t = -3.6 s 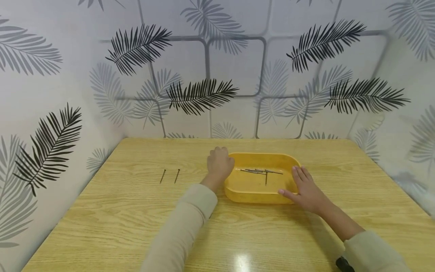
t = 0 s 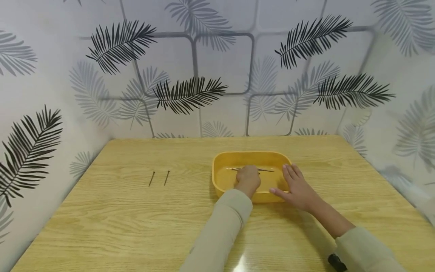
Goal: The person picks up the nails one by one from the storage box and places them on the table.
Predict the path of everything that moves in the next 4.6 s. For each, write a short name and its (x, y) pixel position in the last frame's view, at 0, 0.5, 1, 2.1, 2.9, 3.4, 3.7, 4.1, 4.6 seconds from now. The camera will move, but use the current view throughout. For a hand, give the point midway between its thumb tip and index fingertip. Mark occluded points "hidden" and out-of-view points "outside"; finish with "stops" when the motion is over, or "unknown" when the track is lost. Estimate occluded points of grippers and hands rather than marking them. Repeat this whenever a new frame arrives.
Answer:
dark metal nail: hidden (259, 175) (260, 176) (254, 169) (245, 162) (240, 158) (236, 157) (231, 153) (226, 151)
left hand: (252, 175) (252, 176) (251, 176) (246, 173) (238, 167) (233, 165) (230, 163) (226, 159) (220, 156)

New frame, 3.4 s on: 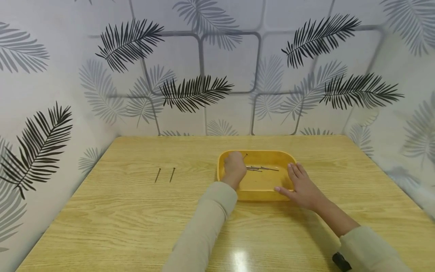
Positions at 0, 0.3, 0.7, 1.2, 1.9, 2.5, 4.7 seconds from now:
dark metal nail: (245, 156) (242, 155) (236, 152) (231, 149) (223, 147) (217, 148) (200, 160)
left hand: (238, 163) (235, 161) (231, 158) (225, 154) (219, 155) (215, 155) (200, 167)

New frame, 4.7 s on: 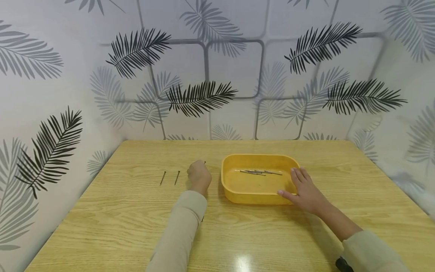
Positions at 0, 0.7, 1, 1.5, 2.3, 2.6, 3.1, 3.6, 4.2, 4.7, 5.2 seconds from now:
dark metal nail: (205, 163) (200, 166) hidden hidden hidden hidden hidden hidden hidden (193, 177) (193, 177)
left hand: (204, 170) (200, 172) (198, 173) (198, 175) (197, 175) (197, 174) (196, 175) (199, 168) (205, 162) (215, 159) (223, 159)

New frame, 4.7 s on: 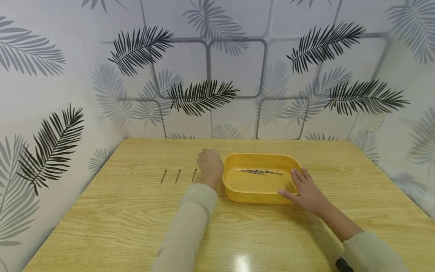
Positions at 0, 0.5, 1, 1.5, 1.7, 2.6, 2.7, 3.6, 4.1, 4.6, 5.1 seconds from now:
left hand: (216, 158) (224, 158) (230, 159) (238, 162) (242, 167) (251, 176) stops

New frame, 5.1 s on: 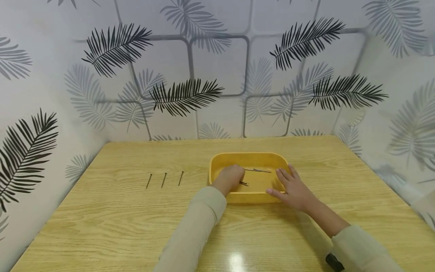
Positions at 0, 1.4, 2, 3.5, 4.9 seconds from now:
dark metal nail: (243, 184) (242, 179) (240, 177) (235, 179) (228, 154)
left hand: (238, 178) (236, 175) (236, 171) (231, 173) (225, 157)

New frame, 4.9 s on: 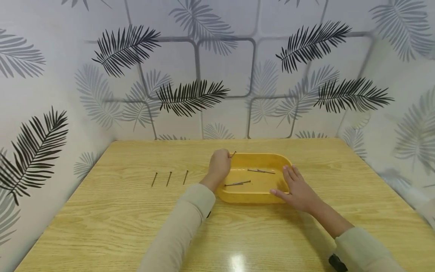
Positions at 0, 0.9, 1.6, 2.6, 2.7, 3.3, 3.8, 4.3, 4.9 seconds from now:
dark metal nail: (232, 155) (217, 151) (209, 158) (208, 170) (208, 171) (208, 174) hidden hidden (207, 175)
left hand: (230, 157) (217, 154) (208, 162) (206, 171) stops

